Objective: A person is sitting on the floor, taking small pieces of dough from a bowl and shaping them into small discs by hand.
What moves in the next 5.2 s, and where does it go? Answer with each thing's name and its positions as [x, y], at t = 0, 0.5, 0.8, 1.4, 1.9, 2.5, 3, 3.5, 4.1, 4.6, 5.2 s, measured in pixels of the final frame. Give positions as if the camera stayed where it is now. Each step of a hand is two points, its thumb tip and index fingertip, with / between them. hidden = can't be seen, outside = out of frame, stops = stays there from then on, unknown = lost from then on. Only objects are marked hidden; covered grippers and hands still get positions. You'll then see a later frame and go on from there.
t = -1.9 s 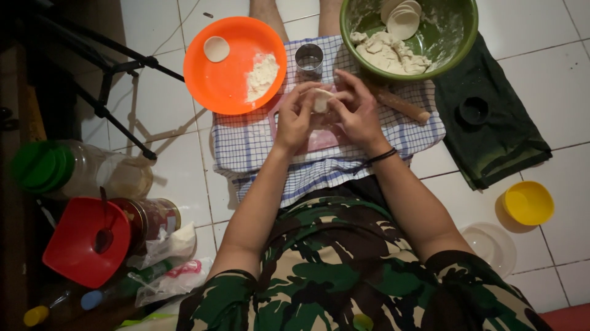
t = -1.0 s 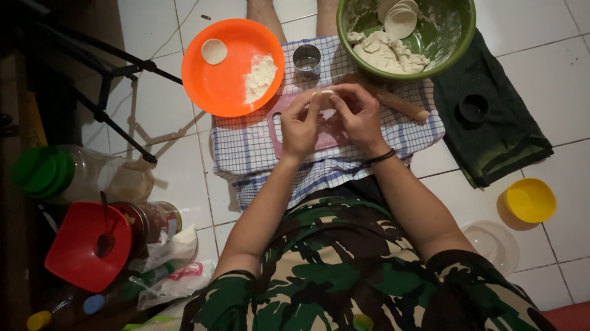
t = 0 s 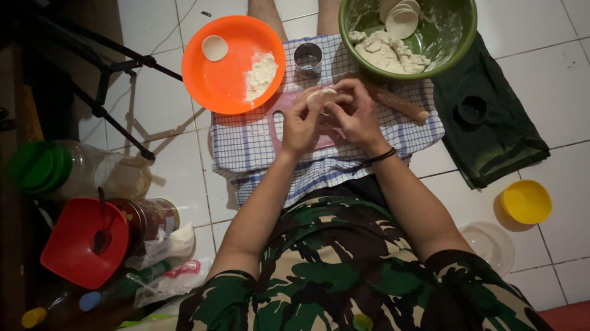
left hand: [323, 97]/[331, 94] [322, 95]/[331, 95] [325, 95]/[328, 83] [318, 96]/[316, 75] [317, 94]/[323, 86] [317, 94]/[326, 88] [319, 93]/[329, 86] [316, 93]/[324, 83] [310, 93]/[318, 80] [322, 93]/[335, 91] [317, 95]/[324, 81]
right hand: [323, 105]/[331, 87] [316, 115]/[321, 71] [322, 112]/[323, 71] [318, 114]/[318, 71] [318, 111]/[319, 73] [316, 115]/[315, 75] [316, 113]/[316, 75] [319, 112]/[320, 74] [316, 112]/[320, 73] [318, 108]/[322, 70] [316, 112]/[318, 72]

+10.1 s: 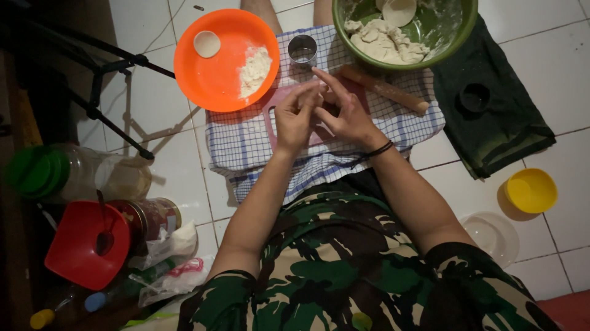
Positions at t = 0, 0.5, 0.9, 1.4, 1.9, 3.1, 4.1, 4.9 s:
left hand: [314, 89]/[316, 82] [310, 89]/[318, 83] [326, 94]/[321, 75] [317, 91]/[313, 73] [309, 88]/[315, 83] [309, 87]/[318, 79] [314, 89]/[317, 78] [315, 94]/[314, 77]

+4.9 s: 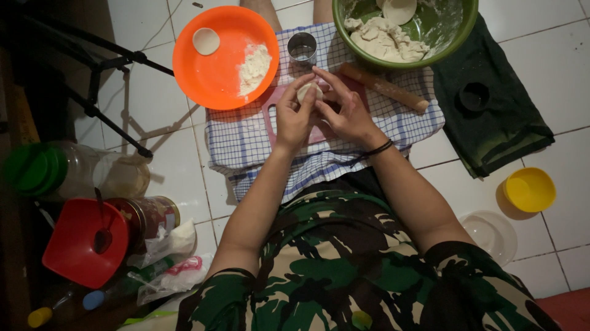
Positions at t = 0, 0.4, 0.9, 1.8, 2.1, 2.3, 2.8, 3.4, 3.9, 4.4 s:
small white dough disc: [310, 92] [309, 92] [315, 93] [310, 93] [315, 94] [313, 95] [313, 92] [319, 87] [323, 91] [315, 90]
right hand: [313, 105]/[309, 65] [314, 105]/[309, 65] [314, 106]/[310, 67] [312, 106]/[309, 66] [311, 107]/[310, 67] [310, 110]/[311, 65] [314, 104]/[315, 63] [322, 98]/[327, 58] [326, 91]/[330, 89] [321, 91]/[321, 86]

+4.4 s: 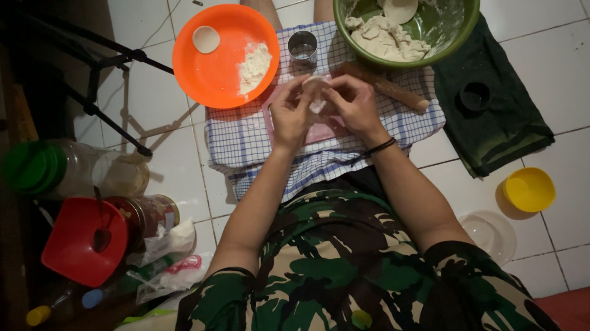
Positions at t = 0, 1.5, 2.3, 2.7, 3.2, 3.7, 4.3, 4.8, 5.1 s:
left hand: [316, 86]/[310, 73] [317, 87]/[314, 74] [311, 88]/[316, 85] [316, 88]/[319, 87] [304, 86]/[309, 89] [311, 87]/[321, 81] [313, 90]/[325, 79] [311, 88]/[311, 68] [313, 90]/[308, 69]
right hand: [321, 90]/[321, 85] [320, 90]/[321, 91] [321, 89]/[321, 86] [322, 87]/[323, 86] [310, 102]/[312, 76] [310, 101]/[313, 73] [306, 109]/[309, 69] [316, 106]/[320, 59] [310, 119]/[310, 66]

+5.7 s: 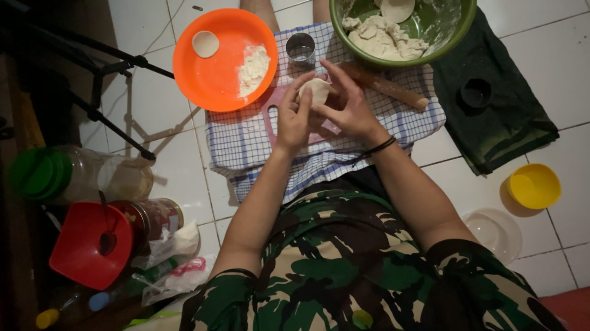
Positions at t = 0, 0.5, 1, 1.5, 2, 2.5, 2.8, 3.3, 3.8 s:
small white dough disc: [315, 91] [311, 83] [311, 83] [316, 95] [315, 100] [319, 105] [314, 99] [313, 100] [308, 100]
left hand: [308, 89]/[312, 70] [312, 94]/[304, 72] [299, 86]/[308, 79] [307, 87]/[315, 80] [310, 88]/[316, 86] [307, 91]/[308, 90] [305, 88]/[307, 92] [303, 90]/[306, 92] [310, 90]/[312, 96]
right hand: [305, 114]/[315, 64] [321, 102]/[335, 54] [317, 94]/[313, 79] [320, 91]/[316, 91] [314, 94]/[314, 94] [319, 94]/[317, 97] [306, 104]/[315, 71] [310, 114]/[310, 75] [315, 109]/[307, 79]

